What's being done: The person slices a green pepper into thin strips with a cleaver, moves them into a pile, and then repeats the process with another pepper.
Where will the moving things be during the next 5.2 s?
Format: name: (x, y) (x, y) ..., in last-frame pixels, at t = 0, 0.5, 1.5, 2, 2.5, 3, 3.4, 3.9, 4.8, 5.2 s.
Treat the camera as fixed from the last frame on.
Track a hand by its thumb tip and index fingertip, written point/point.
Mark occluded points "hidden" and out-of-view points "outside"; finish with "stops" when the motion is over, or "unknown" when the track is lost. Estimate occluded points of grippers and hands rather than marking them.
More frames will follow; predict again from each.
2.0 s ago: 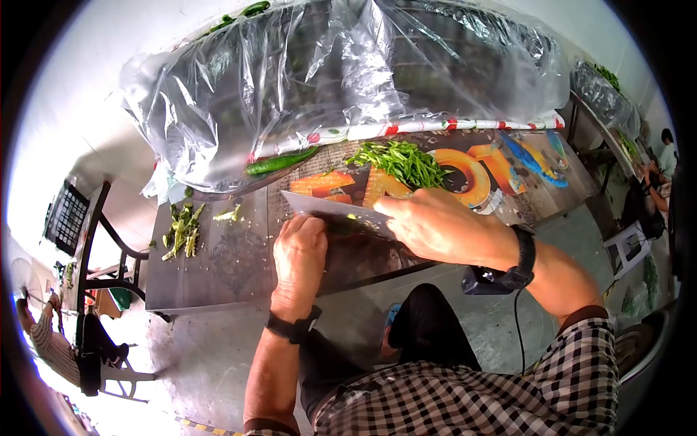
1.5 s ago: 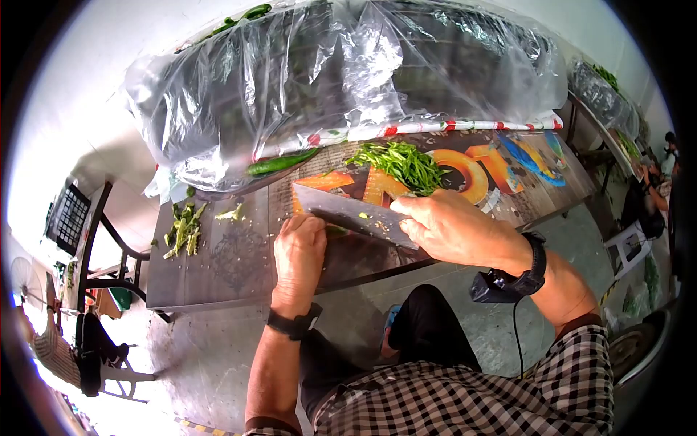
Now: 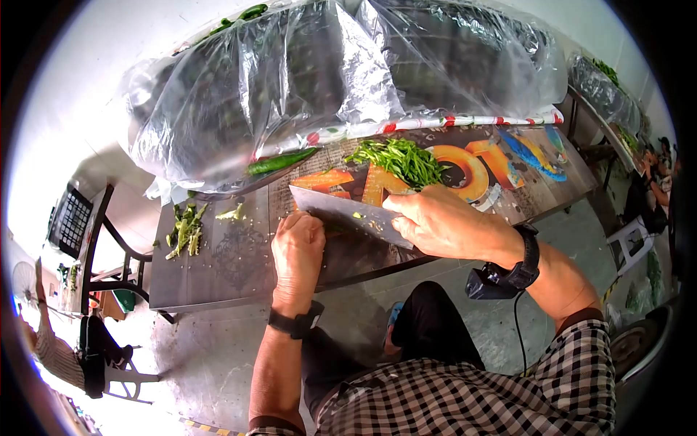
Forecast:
steel cleaver with red handle: (354, 216) (318, 203) (338, 213) (347, 205) (346, 213) (329, 207) (362, 214) (360, 202) (366, 203) (420, 171)
pile of green pepper strips: (403, 160) (403, 160) (403, 160) (403, 160) (403, 160) (403, 160) (403, 160) (403, 160) (403, 160) (395, 146)
left hand: (316, 226)/(316, 227) (315, 229)/(315, 223) (314, 227)/(316, 227) (314, 226)/(314, 227) (313, 227)/(313, 229) (312, 227)/(313, 229) (317, 227)/(315, 225) (291, 229)/(293, 222) (289, 239)/(292, 228) (295, 240)/(298, 232)
right hand: (397, 223)/(401, 216) (358, 211)/(362, 205) (381, 217)/(384, 213) (388, 211)/(391, 206) (386, 218)/(390, 212) (364, 205)/(370, 206) (407, 215)/(412, 212) (404, 206)/(411, 202) (418, 210)/(422, 211) (457, 177)/(456, 180)

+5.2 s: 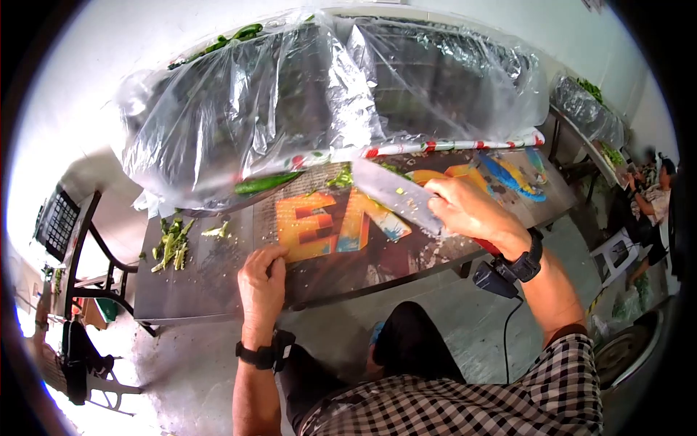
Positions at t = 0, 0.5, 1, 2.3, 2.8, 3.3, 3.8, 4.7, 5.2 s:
steel cleaver with red handle: (399, 196) (362, 193) (420, 171) (418, 182) (503, 194) (458, 176) (450, 181) (433, 202) (452, 202)
pile of green pepper strips: (376, 171) (383, 173) (393, 189) hidden (414, 182) (414, 182) (413, 195) (404, 204) (418, 193)
left hand: (278, 259)/(282, 252) (283, 260)/(285, 252) (284, 259)/(287, 253) (284, 262)/(287, 255) (328, 209)/(324, 189) (386, 170)/(369, 161) (413, 165)/(404, 158) (422, 162)/(411, 164) (437, 139)/(422, 142)
right hand: (434, 201)/(433, 204) (400, 203)/(385, 193) (455, 186)/(441, 176) (447, 189)/(435, 183) (522, 206)/(516, 202) (478, 190)/(467, 185) (469, 195)/(454, 189) (438, 218)/(430, 211) (466, 216)/(457, 209)

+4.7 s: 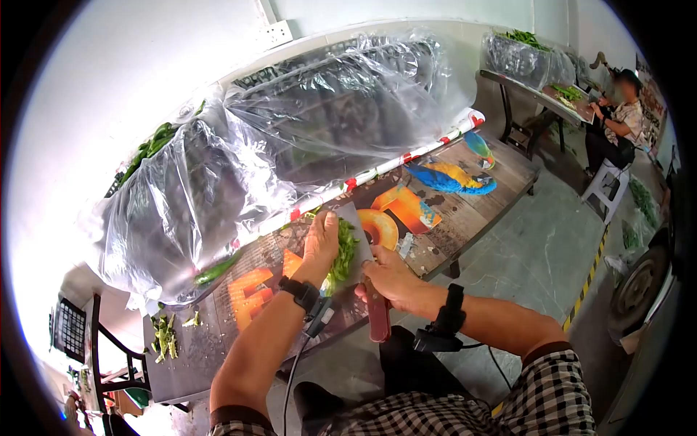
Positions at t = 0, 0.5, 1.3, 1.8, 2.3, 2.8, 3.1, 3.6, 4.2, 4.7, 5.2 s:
steel cleaver with red handle: (355, 249) (368, 247) (374, 108) (295, 31) (286, 41) (378, 222) (363, 215) (360, 243) (358, 247) (391, 268) (367, 265)
pile of green pepper strips: (343, 250) (351, 235) (361, 97) (287, 42) (332, 260) (332, 260) (332, 260) (328, 263) (332, 264) stops
left hand: (334, 213)/(332, 213) (324, 196)/(326, 194) (292, 310)/(292, 297) (288, 330)/(284, 317) (295, 323)/(294, 316) (290, 261)/(288, 246) (312, 226)/(311, 211) (305, 234)/(311, 232) (307, 252)/(316, 240) (322, 302)/(314, 257) (322, 237)/(331, 223)
right hand: (363, 264)/(357, 257) (386, 257)/(377, 250) (418, 104)/(389, 129) (287, 23)/(292, 25) (321, 36)/(325, 24) (412, 226)/(403, 216) (391, 221)/(381, 215) (399, 240)/(382, 233) (396, 248)/(377, 238) (425, 293)/(412, 275) (390, 292)/(378, 272)

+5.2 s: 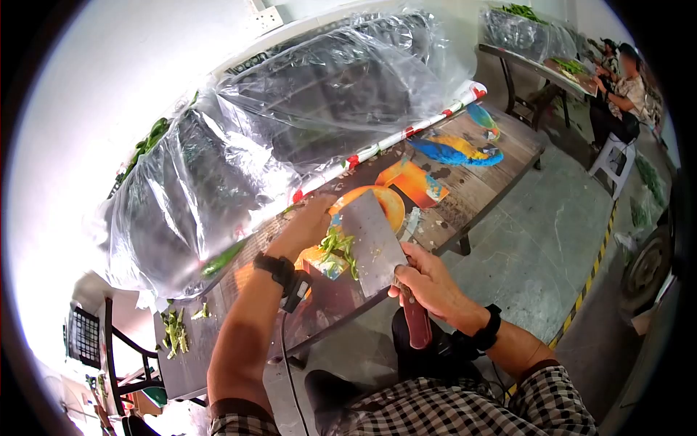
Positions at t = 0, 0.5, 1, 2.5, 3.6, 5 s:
steel cleaver with red handle: (372, 242) (375, 242) (363, 240) (373, 113) (279, 189) (315, 266)
pile of green pepper strips: (339, 246) (339, 246) (337, 256) (346, 98) hidden hidden
left hand: (325, 217)/(334, 203) (303, 226)/(314, 213) (319, 247)/(325, 227) (270, 319)/(272, 307) (272, 337)/(266, 329) (213, 284)/(211, 272)
right hand: (398, 269)/(385, 250) (403, 267)/(391, 251) (399, 247)/(383, 235) (453, 108)/(428, 101) (329, 180)/(316, 159) (361, 271)/(347, 253)

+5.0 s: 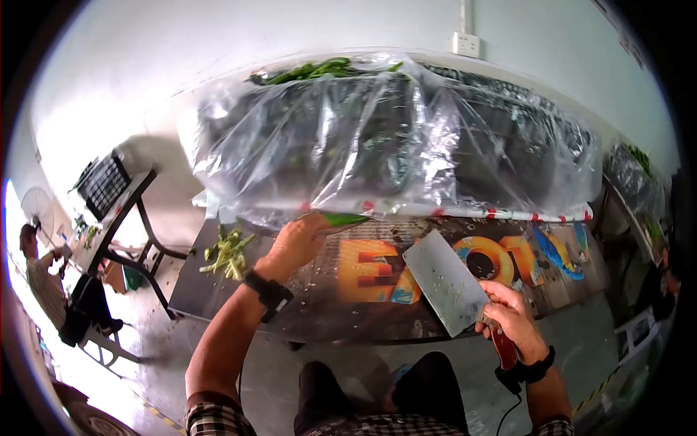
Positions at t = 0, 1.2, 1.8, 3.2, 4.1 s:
steel cleaver with red handle: (446, 282) (459, 285) (460, 287) (394, 285) (383, 280)
long whole green pepper: (335, 220) (327, 281) (343, 299) (337, 312) (334, 315)
left hand: (320, 238)/(324, 224) (290, 275)/(294, 263) (357, 310)/(360, 291) stops
right hand: (486, 307)/(476, 286) (493, 307)/(482, 286) (493, 310)/(483, 290) (426, 308)/(419, 279) (416, 294)/(392, 265)

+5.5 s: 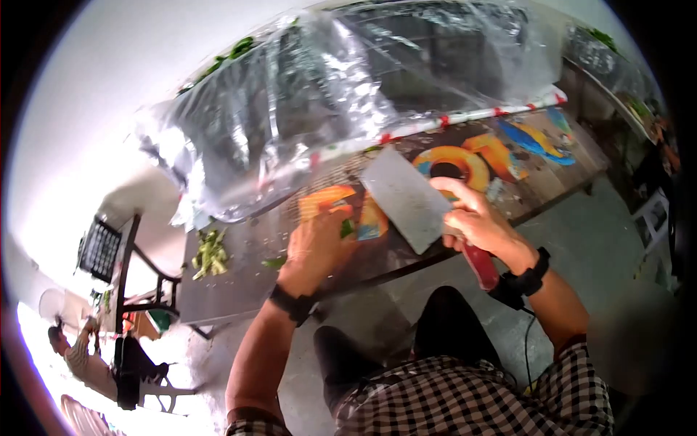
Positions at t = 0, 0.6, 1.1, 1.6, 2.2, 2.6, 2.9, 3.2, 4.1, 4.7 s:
steel cleaver with red handle: (405, 199) (400, 203) (402, 204) (400, 207) (348, 198) (324, 210) (304, 227) (305, 234) (277, 233) (269, 233)
long whole green pepper: (316, 246) (222, 243) (295, 222) (310, 221) (314, 255) (314, 251) (312, 252) (308, 254) (309, 256) (300, 257)
left hand: (353, 238)/(345, 217) (231, 241)/(226, 225) (288, 187)/(298, 190) (280, 221)/(281, 209) (280, 259)/(278, 248) (290, 265)/(287, 255) (295, 269)/(289, 254) (299, 272)/(291, 254) (299, 274)/(293, 258) (294, 274)/(288, 263)
right hand: (449, 218)/(432, 186) (446, 221)/(428, 190) (447, 224)/(429, 193) (445, 225)/(428, 194) (403, 197)/(381, 180) (376, 206)/(357, 194) (351, 218)/(333, 206) (349, 231)/(332, 216) (306, 216)/(299, 210) (293, 215)/(288, 211)

